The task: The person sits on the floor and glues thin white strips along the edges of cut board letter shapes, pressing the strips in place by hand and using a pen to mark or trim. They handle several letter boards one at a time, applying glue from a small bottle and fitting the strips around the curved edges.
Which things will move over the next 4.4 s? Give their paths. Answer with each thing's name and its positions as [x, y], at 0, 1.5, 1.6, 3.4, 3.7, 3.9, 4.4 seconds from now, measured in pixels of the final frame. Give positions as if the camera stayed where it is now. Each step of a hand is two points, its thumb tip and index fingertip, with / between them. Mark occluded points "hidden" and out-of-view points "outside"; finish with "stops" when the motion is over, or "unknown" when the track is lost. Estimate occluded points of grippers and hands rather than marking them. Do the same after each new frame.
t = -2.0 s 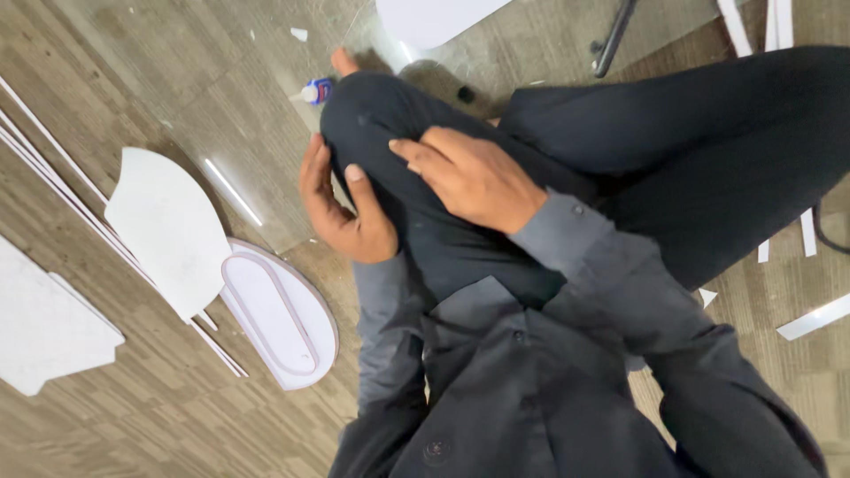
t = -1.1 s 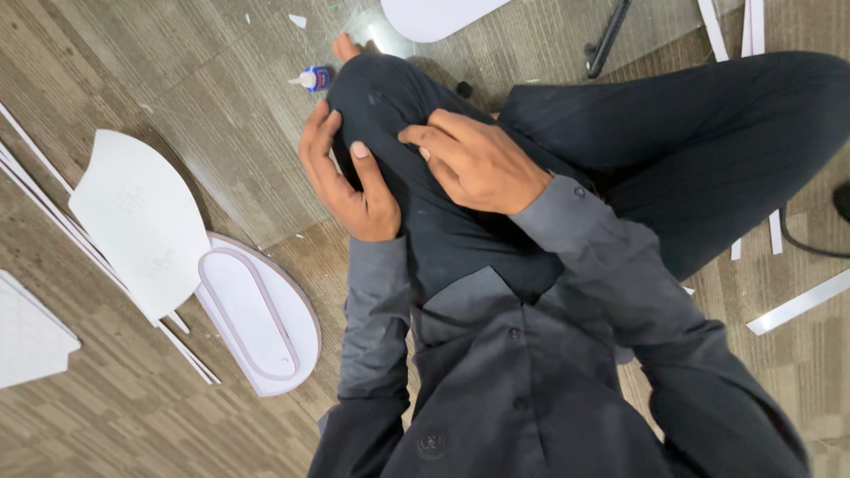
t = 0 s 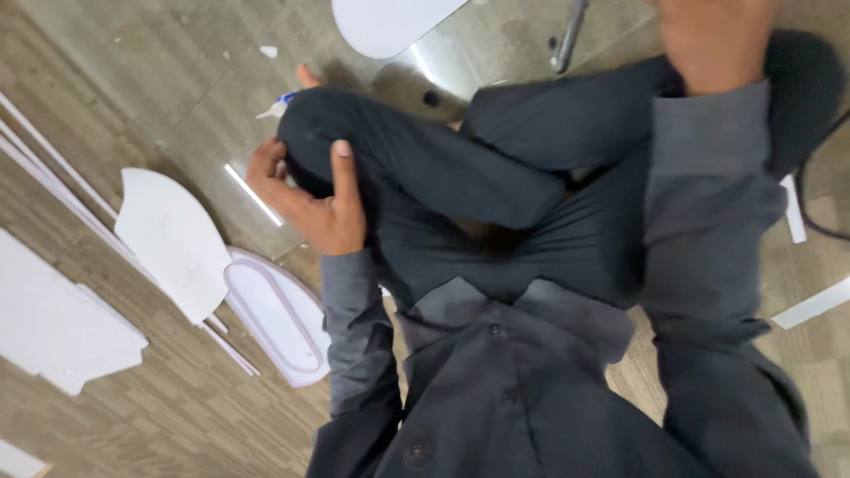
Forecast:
white oval board: [392, 21] outside outside outside outside outside outside
left hand: [339, 140]/[276, 135] outside outside unknown
right hand: [670, 9]/[683, 6] outside outside unknown

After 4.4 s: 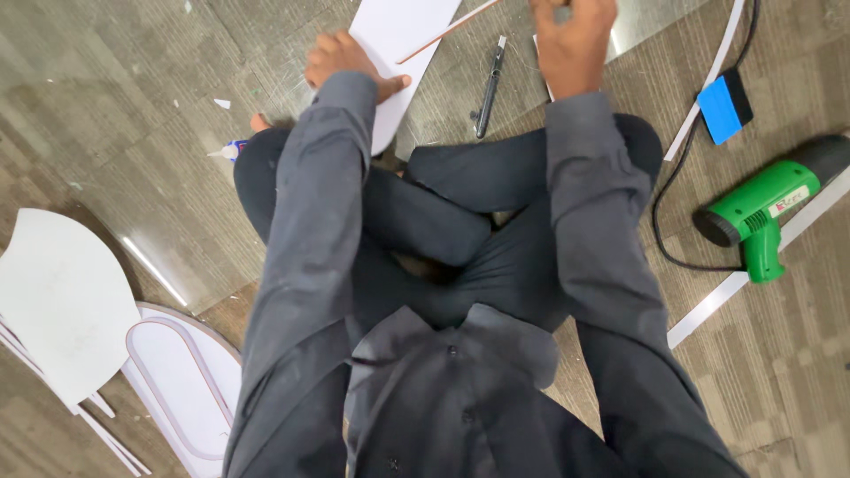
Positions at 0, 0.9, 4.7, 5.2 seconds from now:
white oval board: [396, 46] [415, 46] [402, 41] [402, 41]
long thin white edging strip: [481, 11] [610, 2] [356, 53] [384, 35]
left hand: [407, 83]/[334, 41] [377, 2]/[362, 40] [332, 19]/[321, 19] [330, 6]/[320, 5]
right hand: outside outside/[524, 2] unknown

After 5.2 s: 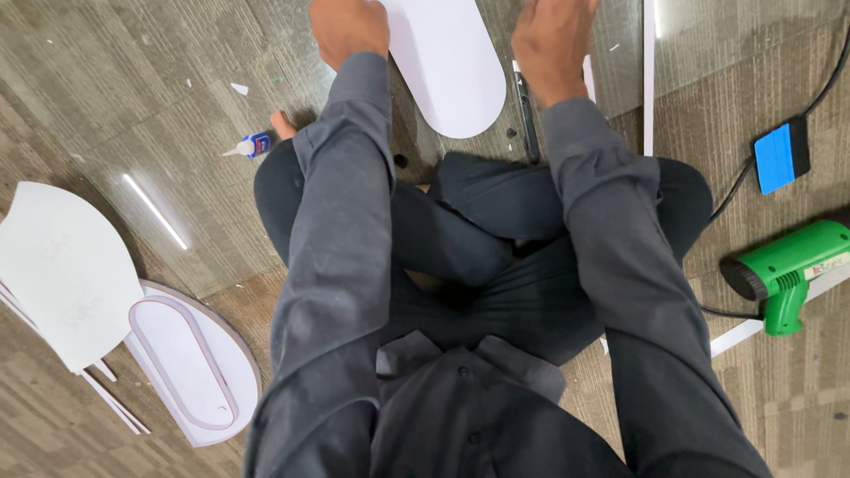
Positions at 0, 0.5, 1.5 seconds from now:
white oval board: [441, 53] [441, 53] [430, 30]
long thin white edging strip: [421, 33] [466, 17] [628, 45]
left hand: outside [446, 22]/[454, 12] [418, 96]/outside

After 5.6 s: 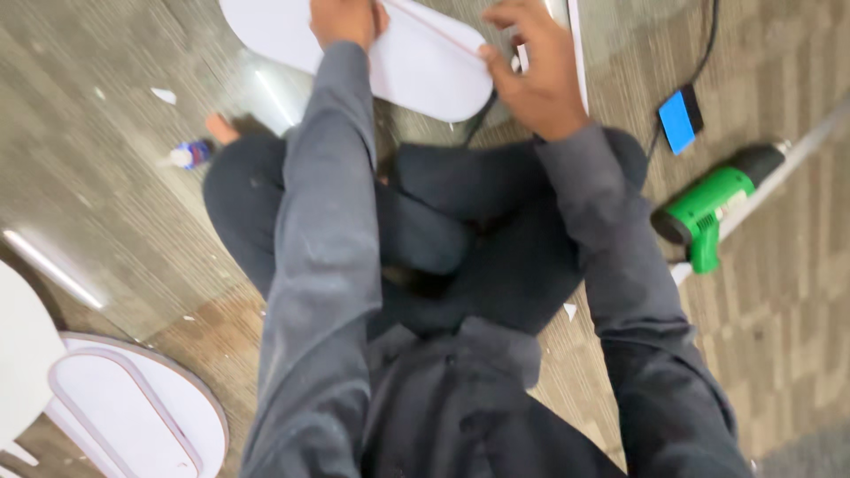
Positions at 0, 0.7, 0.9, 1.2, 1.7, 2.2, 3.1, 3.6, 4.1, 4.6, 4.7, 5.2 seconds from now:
white oval board: [382, 50] [356, 41] stops
long thin white edging strip: [458, 44] [427, 14] [427, 15] [431, 17] [431, 21] [427, 21] [458, 36] [432, 27] stops
left hand: outside outside [397, 13]/outside [415, 13]/outside [411, 12]/outside [407, 10]/outside [406, 20]/outside stops
right hand: [479, 48]/[485, 14] [446, 29]/[440, 20] [445, 28]/[437, 21] [445, 26]/[439, 24] [443, 29]/[437, 22] [439, 27]/[435, 27] [469, 44]/[476, 17] [453, 45]/[445, 30] [454, 42]/[449, 40] [456, 45]/[450, 40] stops

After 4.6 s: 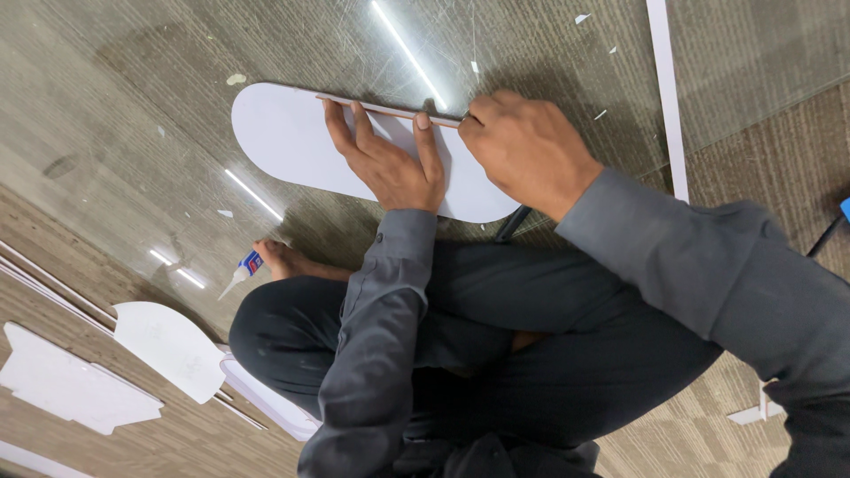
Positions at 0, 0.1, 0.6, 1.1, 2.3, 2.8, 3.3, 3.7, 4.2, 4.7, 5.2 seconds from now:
long thin white edging strip: [450, 123] [450, 123] [450, 123] [451, 124] [452, 123] [462, 124] [476, 127] stops
left hand: [422, 115]/[353, 103] [421, 115]/[353, 103] [420, 116]/[350, 101] [420, 116]/[353, 100] [420, 116]/[354, 105] [433, 119]/[362, 107] [446, 119]/[375, 107] [446, 119]/[375, 109] [446, 119]/[376, 109] [437, 124]/[380, 112] [437, 123]/[373, 111]
right hand: [482, 142]/[477, 133] [481, 142]/[477, 133] [481, 147]/[478, 133] [480, 147]/[476, 132] [486, 149]/[478, 127] [494, 151]/[495, 139] [510, 154]/[508, 145] stops

